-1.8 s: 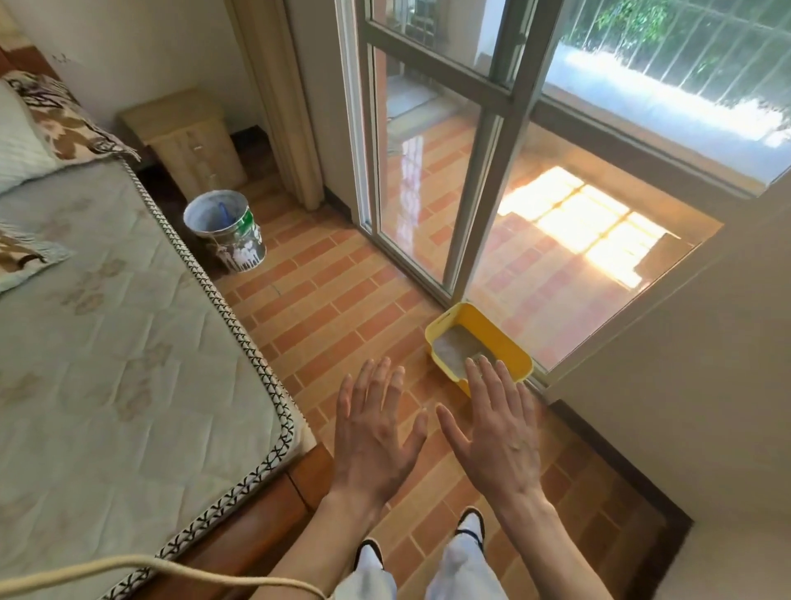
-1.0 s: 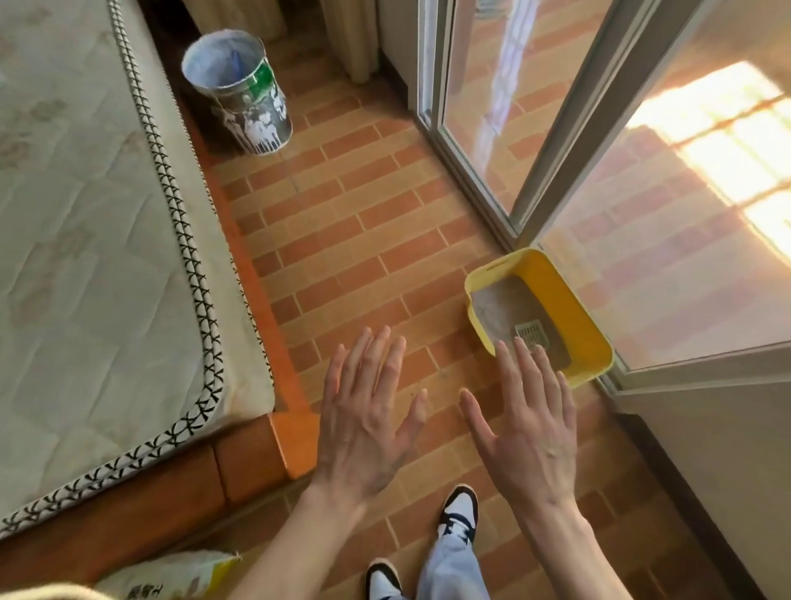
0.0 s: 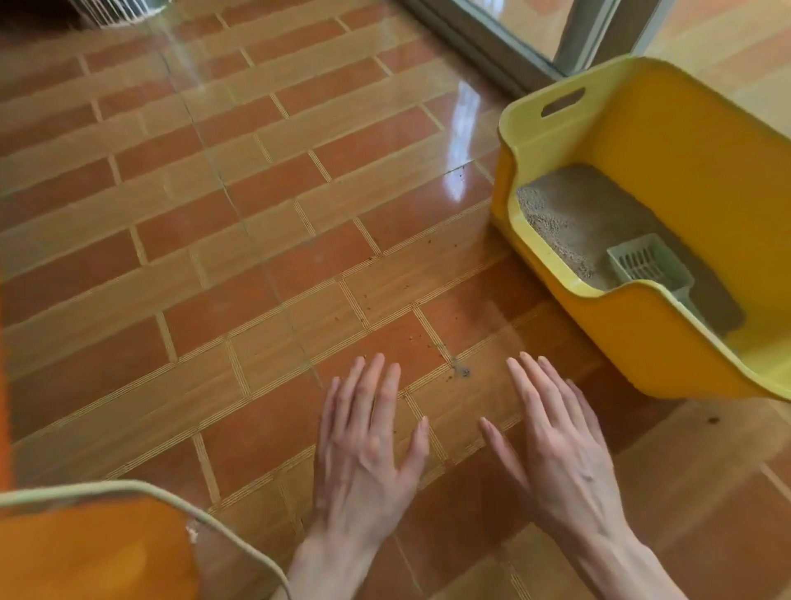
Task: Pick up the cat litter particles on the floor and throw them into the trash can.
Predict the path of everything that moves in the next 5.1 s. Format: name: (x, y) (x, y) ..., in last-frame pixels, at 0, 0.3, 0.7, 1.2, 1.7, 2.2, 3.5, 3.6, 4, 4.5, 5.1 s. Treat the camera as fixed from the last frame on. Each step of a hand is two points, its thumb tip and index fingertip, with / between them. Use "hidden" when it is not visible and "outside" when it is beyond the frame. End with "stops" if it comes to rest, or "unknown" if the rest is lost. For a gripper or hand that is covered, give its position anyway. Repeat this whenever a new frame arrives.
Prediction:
gray cat litter particles: (459, 369) (459, 369) hidden hidden hidden hidden (307, 405) (307, 406) (301, 413) (295, 421) (291, 425)
left hand: (418, 418)/(392, 366) (409, 393)/(384, 350) (399, 356)/(375, 320) (353, 327)/(356, 308) (319, 334)/(359, 318) (348, 349)/(384, 319) (295, 374)/(327, 341) (295, 375)/(327, 342) (306, 378)/(335, 343) (290, 386)/(322, 353) (280, 392)/(311, 356)
right hand: (484, 422)/(516, 362) (462, 383)/(488, 337) (412, 333)/(444, 299) (435, 337)/(431, 329) (388, 335)/(406, 353) (338, 371)/(364, 377) (404, 322)/(400, 326) (406, 331)/(403, 342) (308, 381)/(330, 394) (348, 339)/(370, 351) (325, 356)/(342, 370)

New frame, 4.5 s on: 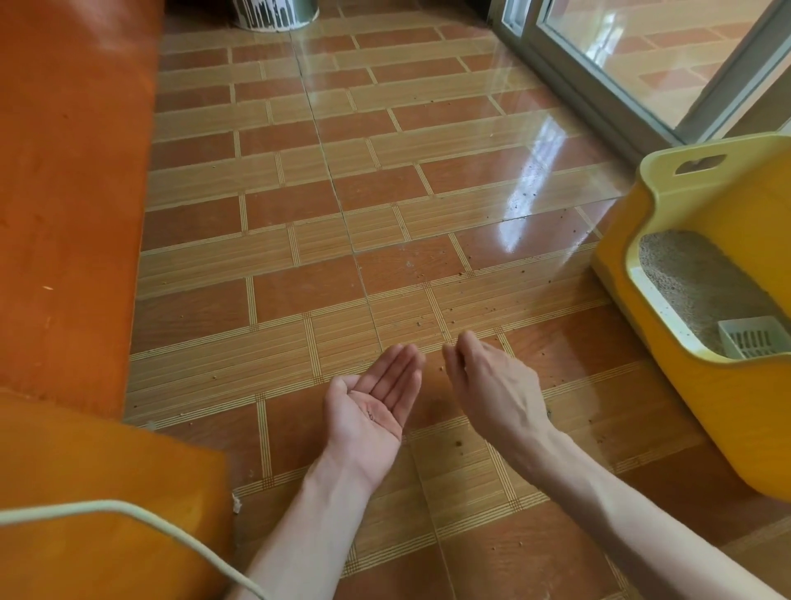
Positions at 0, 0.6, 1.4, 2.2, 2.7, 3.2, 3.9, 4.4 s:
left hand: (372, 376)/(414, 351) (358, 381)/(395, 353) (373, 368)/(414, 347) (368, 368)/(406, 345) (369, 370)/(407, 345) (397, 380)/(430, 349) (388, 379)/(429, 354) (386, 379)/(424, 353)
right hand: (445, 343)/(462, 361) (417, 355)/(432, 373) (456, 269)/(475, 273) (435, 320)/(446, 314) (485, 329)/(482, 333) (395, 382)/(404, 388) (539, 342)/(555, 368) (459, 364)/(502, 366)

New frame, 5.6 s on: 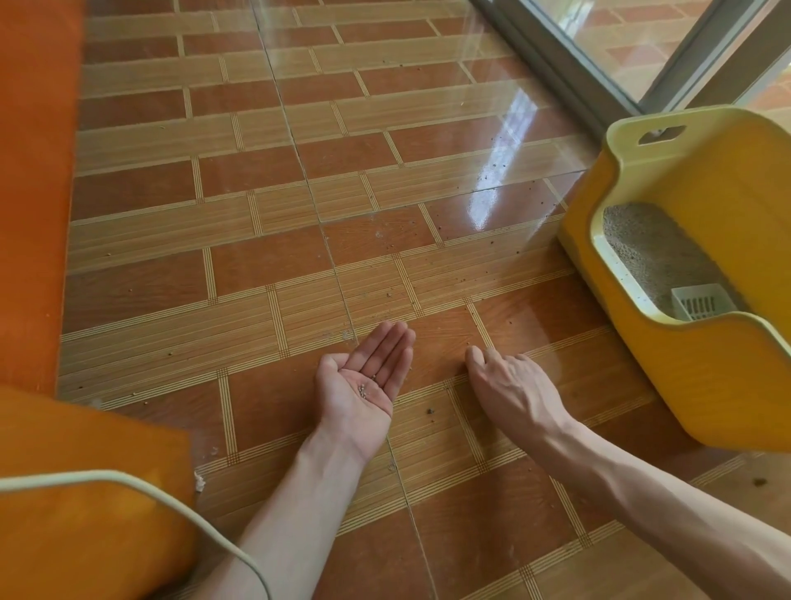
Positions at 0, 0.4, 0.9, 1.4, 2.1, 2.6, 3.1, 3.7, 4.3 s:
gray cat litter particles: (363, 390) (366, 397) (353, 400) (333, 405) (355, 416) (380, 414) (379, 417) stops
left hand: (361, 356)/(399, 328) (363, 361)/(404, 336) (355, 364)/(393, 337) (330, 371)/(367, 339) (353, 381)/(392, 350) (386, 377)/(427, 355) (381, 380)/(422, 357) stops
right hand: (486, 358)/(480, 369) (404, 364)/(421, 384) (395, 366)/(412, 385) (443, 403)/(449, 410) (375, 382)/(396, 402) (555, 362)/(571, 390) (507, 368)/(517, 390) (457, 341)/(471, 340) (494, 412)/(533, 407)

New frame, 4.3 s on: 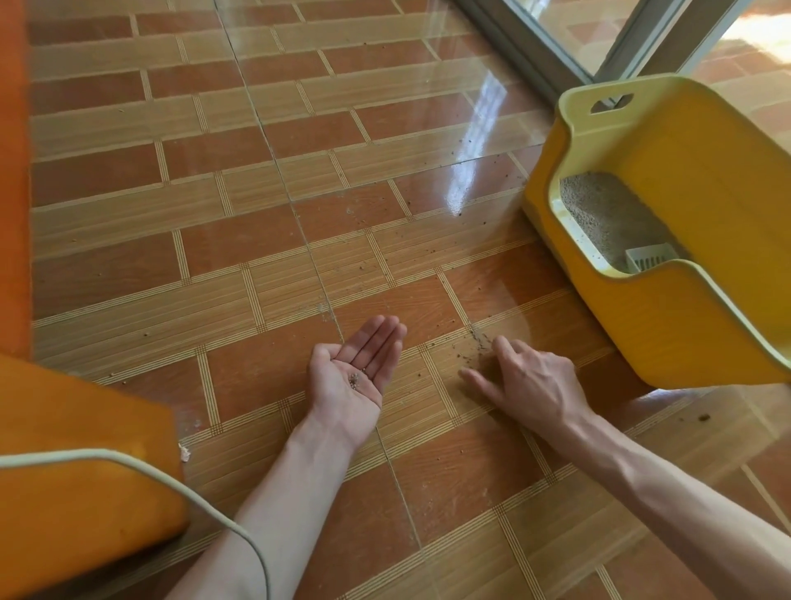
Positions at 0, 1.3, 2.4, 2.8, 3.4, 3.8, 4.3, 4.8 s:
gray cat litter particles: (353, 381) (353, 385) (360, 358) (351, 252) hidden hidden hidden hidden
left hand: (354, 347)/(393, 322) (352, 352)/(391, 325) (357, 326)/(394, 299) (348, 201)/(406, 162) unknown
right hand: (464, 368)/(502, 363) (500, 344)/(491, 345) (483, 301)/(491, 330) (588, 124)/(602, 180) unknown

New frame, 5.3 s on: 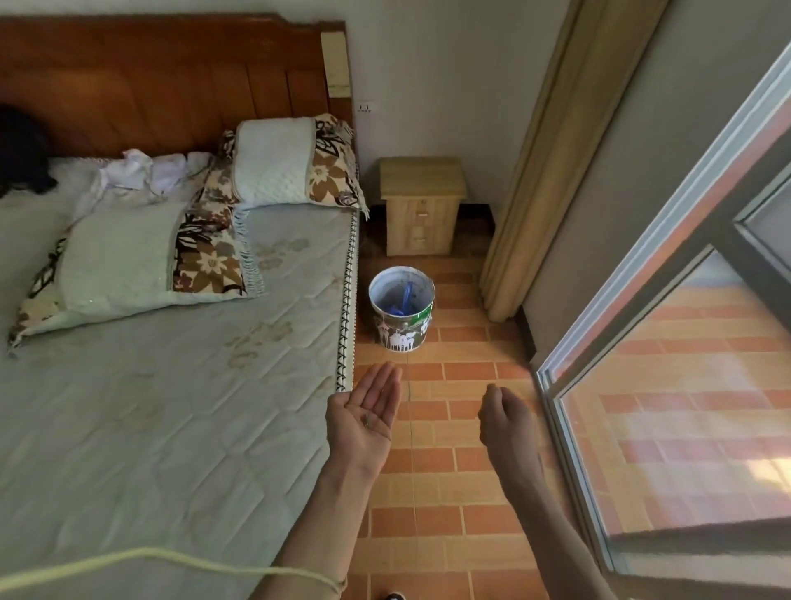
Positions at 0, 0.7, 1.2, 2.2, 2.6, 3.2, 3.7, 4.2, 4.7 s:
gray cat litter particles: (368, 423) (409, 286) (394, 232) hidden hidden hidden hidden hidden hidden
left hand: (359, 392)/(386, 369) (403, 262)/(422, 250) (389, 216)/(404, 206) (373, 233)/(388, 231) (375, 237)/(387, 238) (382, 242)/(388, 240) (392, 237)/(393, 236) (403, 248)/(400, 242) (401, 254)/(396, 244)
right hand: (491, 389)/(493, 416) (490, 235)/(492, 248) (455, 192)/(456, 201) (426, 229)/(429, 236) (427, 252)/(427, 256) (423, 244)/(423, 251) (426, 242)/(428, 249) (419, 231)/(421, 237) (415, 231)/(420, 236)

